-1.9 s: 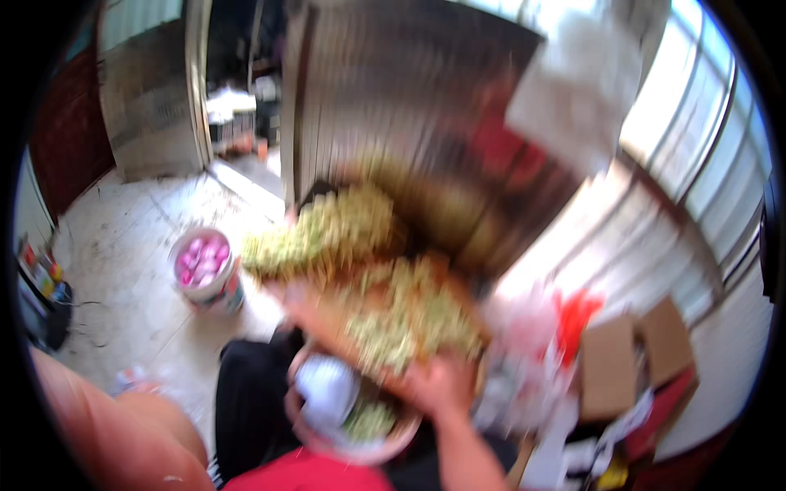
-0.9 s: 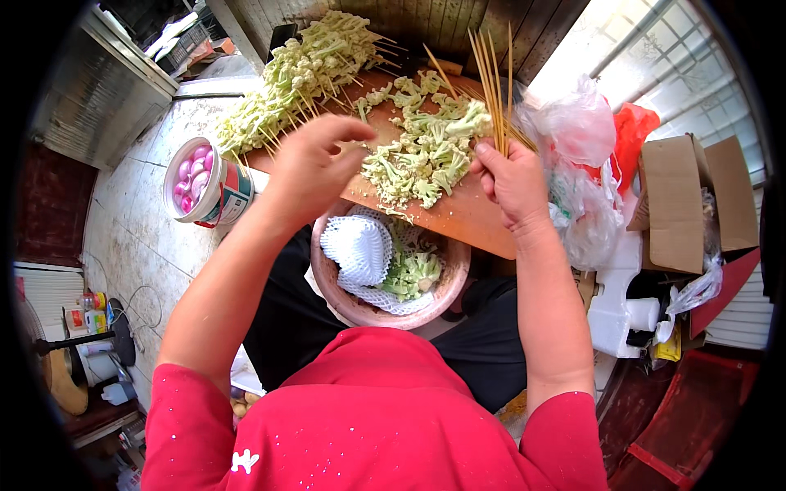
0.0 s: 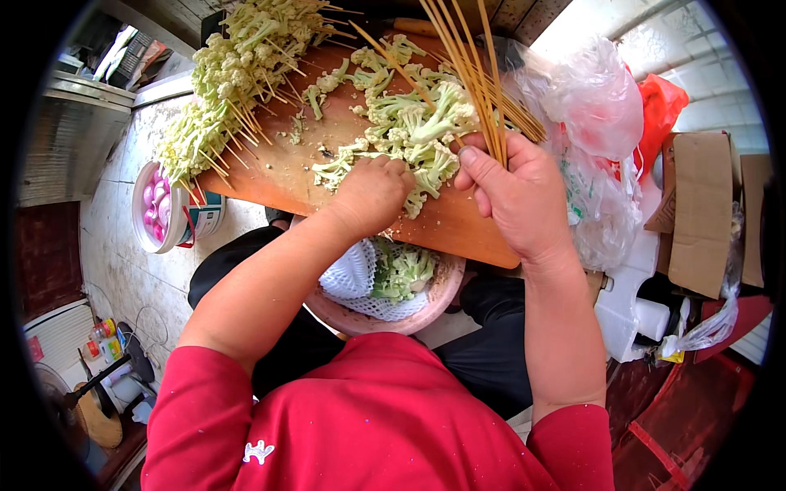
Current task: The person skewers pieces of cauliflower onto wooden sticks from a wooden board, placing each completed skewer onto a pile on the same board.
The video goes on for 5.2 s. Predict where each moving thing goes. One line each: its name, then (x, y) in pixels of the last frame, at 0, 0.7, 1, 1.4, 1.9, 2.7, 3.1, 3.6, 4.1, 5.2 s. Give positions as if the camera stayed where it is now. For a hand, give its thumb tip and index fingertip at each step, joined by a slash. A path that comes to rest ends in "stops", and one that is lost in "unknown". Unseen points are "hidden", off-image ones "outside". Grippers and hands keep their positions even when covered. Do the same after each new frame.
bunch of wooden sticks: (481, 88) (439, 119) (438, 121) (441, 125) (444, 130) (440, 109) (463, 99) (453, 102) (461, 98) (489, 87)
wooden skewer with cauliflower: (430, 104) (400, 147) (399, 146) (400, 147) (401, 147) (391, 134) (408, 121) (408, 127) (420, 120) (436, 107)
cauliflower floret: hidden (330, 79) (326, 77) (330, 79) (349, 86) (384, 110) (404, 109) (400, 113) (415, 108) (433, 90)
left hand: (397, 197)/(402, 184) (321, 82)/(336, 85) (310, 79)/(322, 81) (318, 81)/(329, 84) (339, 92)/(345, 99) (391, 119)/(395, 129) (408, 140)/(413, 143) (382, 139)/(391, 121) (396, 145)/(404, 122) (404, 194)/(397, 190)
right hand: (469, 150)/(464, 152) (444, 189)/(443, 184) (445, 188)/(444, 184) (446, 190)/(446, 187) (448, 197)/(448, 195) (436, 187)/(435, 182) (454, 176)/(454, 168) (450, 178)/(452, 171) (461, 175)/(465, 166) (476, 164)/(474, 155)

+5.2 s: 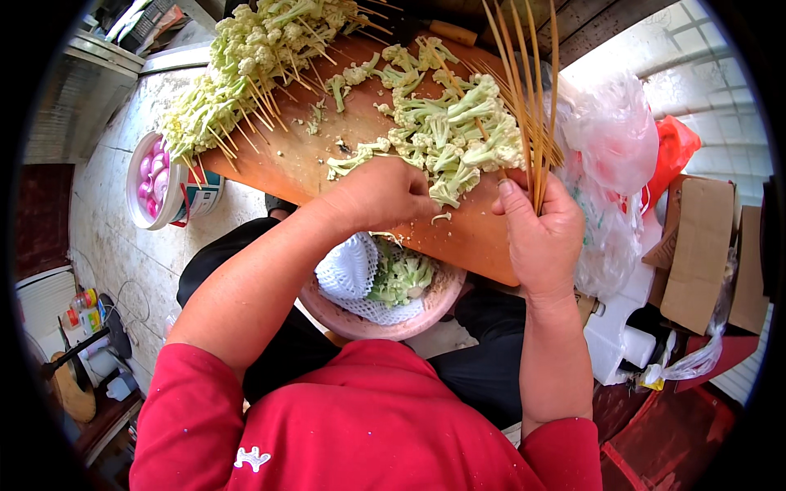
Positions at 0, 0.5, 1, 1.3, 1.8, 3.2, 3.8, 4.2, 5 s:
bunch of wooden sticks: (532, 110) (526, 116) (497, 121) (479, 135) (485, 135) (493, 126) (495, 128) (482, 126) (498, 131)
wooden skewer with cauliflower: (476, 120) (469, 121) (455, 146) (438, 148) (441, 149) (447, 145) (446, 148) (435, 142) (443, 144)
cauliflower floret: hidden hidden (433, 123) (395, 78) (383, 76) (416, 102) (435, 108) (418, 111) (427, 112)
left hand: (424, 201)/(416, 196) (437, 208)/(440, 193) (413, 146)/(406, 134) (377, 87)/(378, 83) (372, 76)/(374, 74) (438, 138)/(406, 102) (423, 111)/(426, 115) (448, 143)/(431, 118) (453, 141)/(440, 121)
right hand: (508, 184)/(506, 174) (505, 187)/(504, 179) (492, 199)/(492, 188) (481, 206)/(480, 196) (487, 208)/(485, 199) (480, 203)/(478, 199) (479, 205)/(478, 201) (477, 203)/(480, 197) (485, 203)/(485, 201)

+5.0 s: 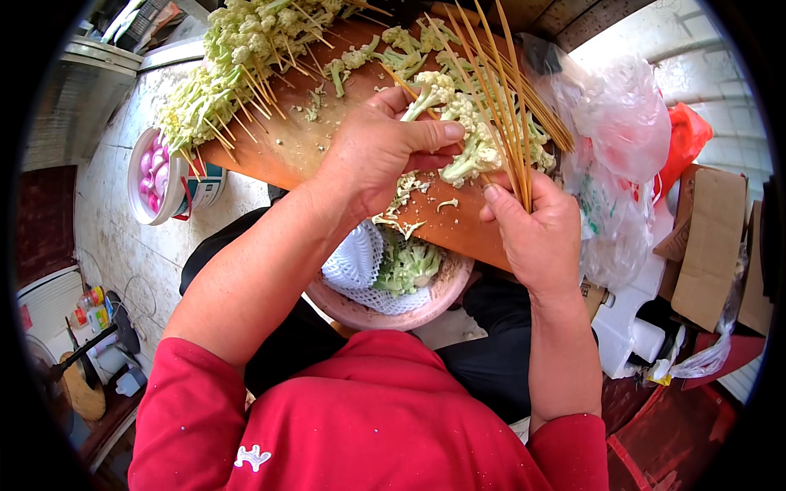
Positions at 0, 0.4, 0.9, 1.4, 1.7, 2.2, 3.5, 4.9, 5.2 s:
bunch of wooden sticks: (506, 113) (581, 101) (557, 107) (501, 115) (497, 115) (504, 122) (510, 113) (497, 125) (497, 125)
wooden skewer with cauliflower: (447, 128) (525, 103) (498, 102) (448, 129) (444, 127) (451, 138) (454, 126) (441, 134) (444, 133)
cauliflower floret: (429, 93) (515, 60) (488, 64) hidden hidden hidden hidden hidden hidden
cauliflower floret: hidden hidden hidden (382, 48) (379, 49) (400, 65) hidden hidden hidden
cauliflower floret: hidden hidden hidden hidden hidden hidden hidden (395, 111) (390, 92)
left hand: (458, 123)/(444, 103) (459, 100)/(451, 93) (442, 145)/(442, 128) (369, 56)/(379, 60) (364, 56)/(372, 57) (388, 73)/(394, 79) (401, 143)/(398, 135) (377, 126)/(374, 125) (379, 83)/(379, 79)
right hand: (493, 190)/(493, 188) (544, 169)/(542, 164) (533, 177)/(531, 171) (498, 194)/(498, 188) (494, 194)/(495, 187) (499, 202)/(499, 198) (500, 194)/(500, 188) (494, 199)/(494, 192) (495, 200)/(493, 192)

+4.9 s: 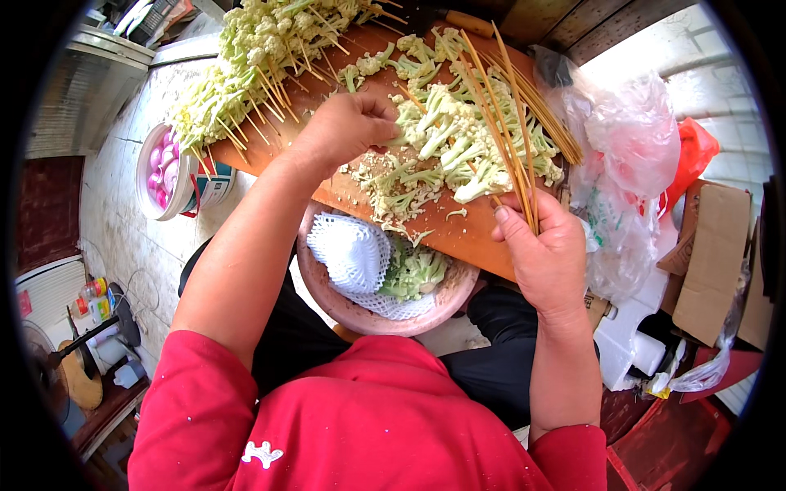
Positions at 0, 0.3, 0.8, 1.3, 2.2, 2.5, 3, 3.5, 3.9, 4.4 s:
cauliflower floret: (408, 119) (403, 100) (378, 89) (353, 80) (356, 120) stops
cauliflower floret: hidden hidden hidden hidden hidden hidden (411, 91) (413, 73) (417, 75) (421, 81)
left hand: (390, 133)/(387, 132) (394, 92)/(393, 86) (383, 100)/(367, 92) (392, 102)/(377, 91) (385, 169)/(385, 163) (387, 173)/(388, 165) (391, 91)/(393, 92) (389, 77)/(398, 81) (395, 81)/(401, 86) (400, 89)/(407, 95)

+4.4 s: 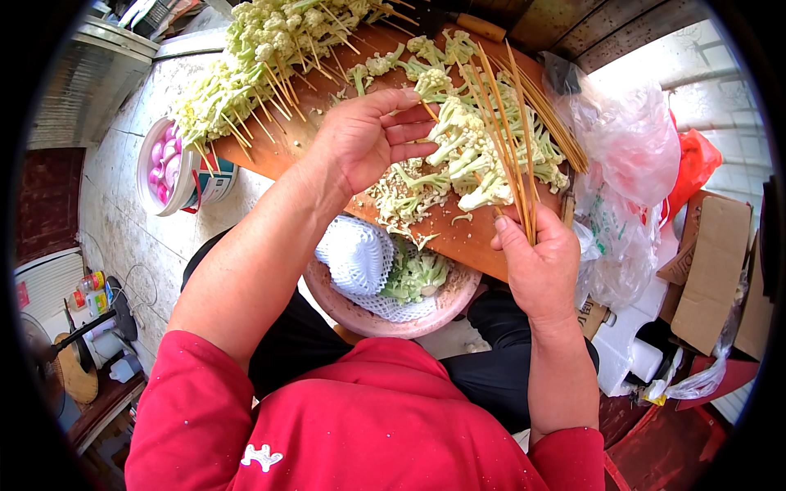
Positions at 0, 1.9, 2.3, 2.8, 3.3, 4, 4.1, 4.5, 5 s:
bunch of wooden sticks: (510, 147) (547, 163) (574, 118) (452, 6) outside (551, 119) (565, 114) (538, 108) (501, 143)
wooden skewer with cauliflower: (468, 150) hidden hidden (400, 8) outside hidden hidden hidden hidden
wooden skewer with cauliflower: hidden hidden hidden hidden hidden hidden (542, 91) (509, 83) (465, 139)
cauliflower floret: hidden hidden hidden hidden hidden (474, 179) (474, 179) (485, 179) (416, 69)
left hand: (412, 91)/(417, 98) (444, 118)/(441, 112) (479, 141)/(480, 133) (455, 334)/(461, 322) (437, 311)/(463, 307) (450, 196)/(449, 185) (449, 166)/(449, 154) (466, 178)/(465, 162) (400, 75)/(409, 79)
right hand: (503, 221)/(503, 215) (535, 175)/(536, 171) (549, 168)/(552, 159) (429, 39)/(432, 29) (337, 9)/(342, 3) (542, 176)/(525, 172) (548, 176)/(529, 167) (536, 178)/(522, 168) (511, 209)/(502, 197)

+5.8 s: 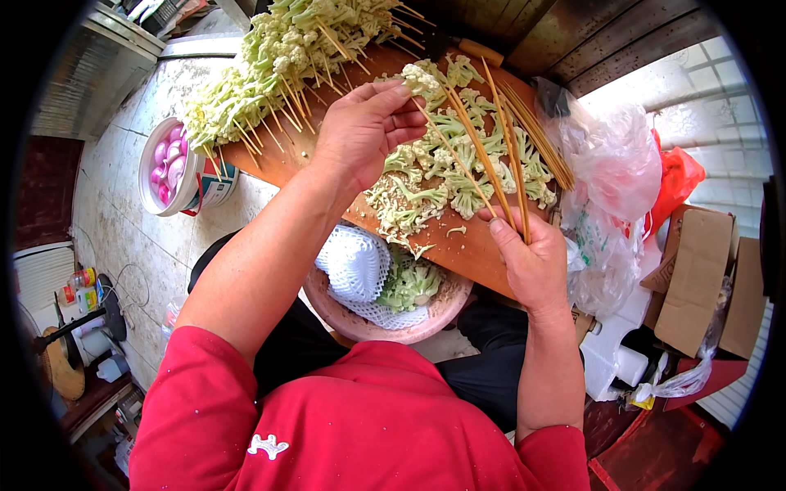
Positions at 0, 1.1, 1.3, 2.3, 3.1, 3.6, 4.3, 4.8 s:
bunch of wooden sticks: (494, 160) (506, 152) (512, 145) (513, 148) (498, 158) (501, 159) stops
wooden skewer with cauliflower: (454, 157) (463, 158) (469, 146) (476, 146) (459, 157) (461, 156) stops
cauliflower floret: (420, 82) (475, 155) (495, 176) (500, 189) (487, 201) (490, 200) stops
cauliflower floret: hidden hidden hidden (449, 131) (429, 79) (428, 79) (428, 77) (434, 80)
left hand: (402, 87)/(406, 88) (468, 163)/(467, 169) (492, 189)/(487, 190) (441, 132)/(439, 135) (409, 83)/(417, 86) (411, 83)/(420, 87) (409, 77)/(425, 83) (416, 82)/(430, 91)

